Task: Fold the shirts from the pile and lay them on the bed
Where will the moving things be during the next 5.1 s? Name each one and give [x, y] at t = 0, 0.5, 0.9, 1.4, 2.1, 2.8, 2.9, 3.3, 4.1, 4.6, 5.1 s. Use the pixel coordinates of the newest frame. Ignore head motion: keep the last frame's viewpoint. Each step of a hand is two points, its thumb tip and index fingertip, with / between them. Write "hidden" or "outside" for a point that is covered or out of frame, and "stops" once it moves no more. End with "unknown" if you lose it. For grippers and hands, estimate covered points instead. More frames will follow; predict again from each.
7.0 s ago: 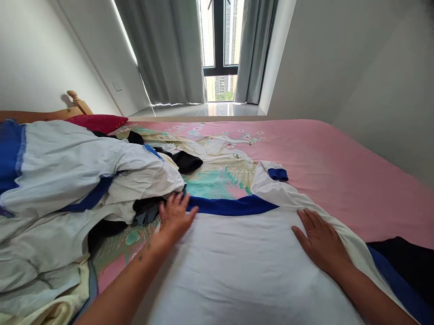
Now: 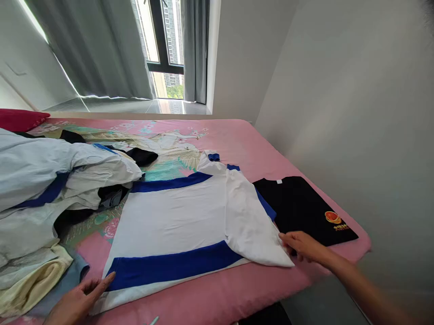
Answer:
white long-sleeve shirt with blue panels: [198, 217] [196, 220] [196, 220] [195, 221] [192, 219] [192, 219] [191, 219] [191, 220] [181, 218] [186, 213] [190, 217]
right hand: [277, 233]/[285, 248] [289, 274]/[291, 270] [283, 257]/[284, 265] [261, 209]/[261, 212] [232, 171]/[235, 173] [238, 168]/[240, 169] [237, 169]/[239, 170] [224, 171]/[230, 173] [296, 151]/[298, 156] [248, 158]/[252, 162] [276, 247]/[277, 239]

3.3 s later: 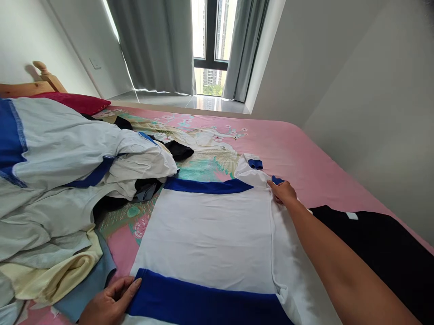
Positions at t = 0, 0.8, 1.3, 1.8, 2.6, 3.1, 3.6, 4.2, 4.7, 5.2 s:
white long-sleeve shirt with blue panels: [227, 237] [231, 248] [227, 230] [231, 237] [233, 246] [233, 235] [245, 240] [250, 233] [264, 232] [258, 233]
left hand: [143, 278]/[139, 286] [131, 289]/[130, 279] unknown
right hand: [270, 180]/[277, 184] outside [341, 176]/[342, 183] outside/[365, 313] outside outside outside outside/[351, 309] [391, 322]/outside outside/[373, 321]

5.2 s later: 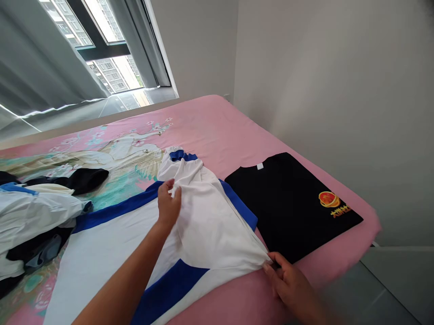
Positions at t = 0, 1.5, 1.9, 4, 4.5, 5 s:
white long-sleeve shirt with blue panels: [159, 246] [131, 265] [144, 246] [142, 274] [147, 273] [149, 268]
right hand: [264, 262]/[263, 259] [224, 309]/[207, 286] [192, 300]/[177, 270] [207, 289]/[201, 270] [208, 290]/[197, 281] [208, 290]/[196, 284]

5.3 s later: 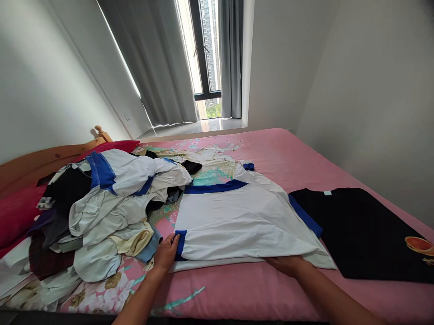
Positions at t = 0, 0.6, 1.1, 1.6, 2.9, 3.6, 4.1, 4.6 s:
left hand: [179, 235]/[180, 236] [177, 240]/[173, 237] [208, 249]/[214, 240] [198, 261]/[191, 241] [199, 260]/[195, 244] unknown
right hand: [271, 259]/[258, 253] [279, 263]/[273, 248] [248, 259]/[241, 245] unknown

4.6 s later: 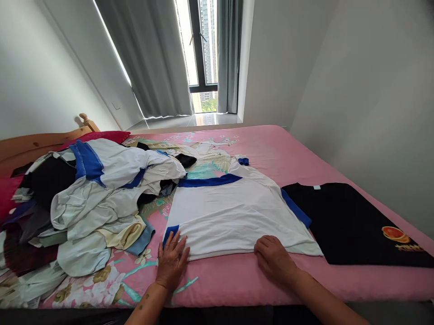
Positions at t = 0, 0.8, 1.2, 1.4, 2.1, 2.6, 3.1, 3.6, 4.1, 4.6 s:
white long-sleeve shirt with blue panels: [229, 213] [229, 213] [232, 213] [232, 212] [231, 222] [229, 226] [229, 226] [229, 226] [232, 224] [233, 222]
left hand: [187, 247]/[189, 234] [197, 251]/[194, 232] [163, 264]/[178, 248] [167, 258]/[180, 245] [163, 287]/[176, 271] [195, 255]/[191, 236] [205, 225]/[208, 213] [185, 190]/[184, 188] [182, 190]/[182, 184] [182, 190]/[182, 184]
right hand: [261, 251]/[255, 253] [281, 255]/[275, 237] [301, 252]/[282, 241] [298, 247]/[284, 238] [310, 274]/[291, 261] [247, 243]/[244, 230] [230, 222]/[226, 213] [245, 181]/[246, 181] [246, 167]/[244, 168] [247, 167]/[246, 170]

